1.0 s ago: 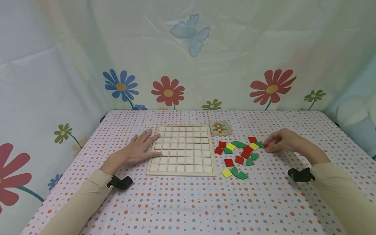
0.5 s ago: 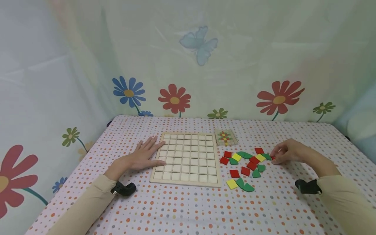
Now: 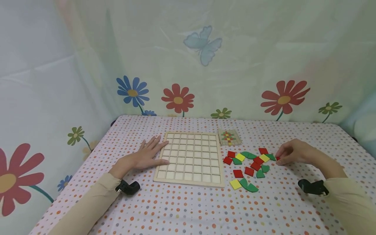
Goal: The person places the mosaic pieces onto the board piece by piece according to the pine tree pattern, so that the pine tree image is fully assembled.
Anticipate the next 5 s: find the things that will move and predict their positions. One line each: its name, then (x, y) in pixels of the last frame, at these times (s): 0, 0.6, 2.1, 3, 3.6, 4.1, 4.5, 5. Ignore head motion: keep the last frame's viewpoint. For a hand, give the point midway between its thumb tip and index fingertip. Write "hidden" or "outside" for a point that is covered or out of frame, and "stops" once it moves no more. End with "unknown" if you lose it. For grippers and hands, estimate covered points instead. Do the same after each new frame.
red triangle mosaic piece: hidden (274, 154) (193, 134) (191, 135) stops

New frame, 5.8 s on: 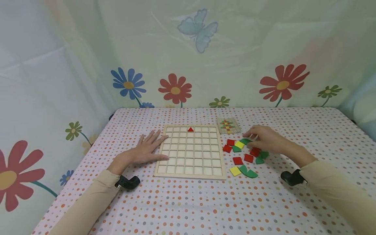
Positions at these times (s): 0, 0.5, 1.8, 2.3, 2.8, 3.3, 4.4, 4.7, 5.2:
green quarter-circle mosaic piece: (244, 141) (243, 140) (242, 139) (232, 132) (191, 133) (183, 134) stops
right hand: (253, 142) (251, 141) (249, 141) (241, 134) (200, 133) (190, 133) (191, 135) (206, 138) (241, 148)

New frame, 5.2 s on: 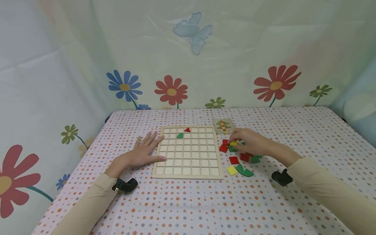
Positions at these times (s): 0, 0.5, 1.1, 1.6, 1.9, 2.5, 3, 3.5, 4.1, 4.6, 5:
red square mosaic piece: (226, 142) (225, 141) (225, 141) (226, 140) (227, 140) (218, 135) (195, 133) (189, 133) stops
right hand: (237, 148) (231, 144) (232, 143) (233, 142) (233, 142) (224, 136) (202, 132) (196, 132) stops

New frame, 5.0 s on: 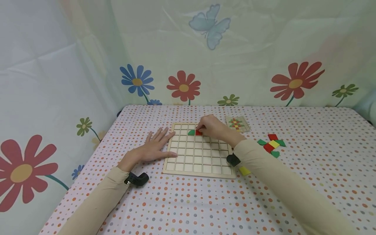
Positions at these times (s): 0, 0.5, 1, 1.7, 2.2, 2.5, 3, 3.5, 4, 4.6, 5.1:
green quarter-circle mosaic piece: (261, 142) (261, 142) (261, 142) (261, 142) (261, 142) (261, 142) (260, 141) (260, 141) (260, 141) (259, 140) (240, 134)
right hand: (206, 130) (209, 125) (207, 128) (238, 132) (266, 142) (266, 143) (268, 142) (267, 142) (267, 142) (265, 142) (246, 136)

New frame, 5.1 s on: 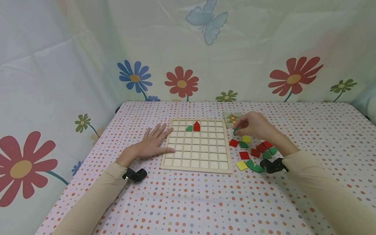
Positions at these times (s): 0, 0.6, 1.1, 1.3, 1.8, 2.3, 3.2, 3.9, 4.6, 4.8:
green quarter-circle mosaic piece: (236, 130) (218, 132) (214, 133) (212, 129) (207, 126) (204, 127) stops
right hand: (243, 132) (226, 132) (221, 135) (219, 132) (213, 125) (211, 126) (210, 126) (219, 131) (255, 168) (255, 169)

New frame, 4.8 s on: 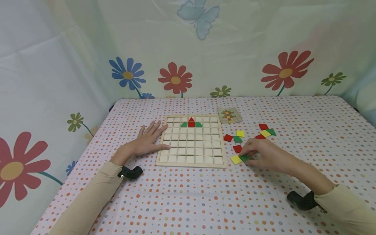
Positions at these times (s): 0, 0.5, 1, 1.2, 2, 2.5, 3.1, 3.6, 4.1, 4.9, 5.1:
green quarter-circle mosaic piece: (244, 158) (244, 158) (245, 157) (245, 157) (244, 155) (213, 141) (188, 133) (177, 128) stops
right hand: (249, 163) (249, 163) (250, 162) (250, 162) (250, 158) (220, 143) (195, 133) (184, 128) stops

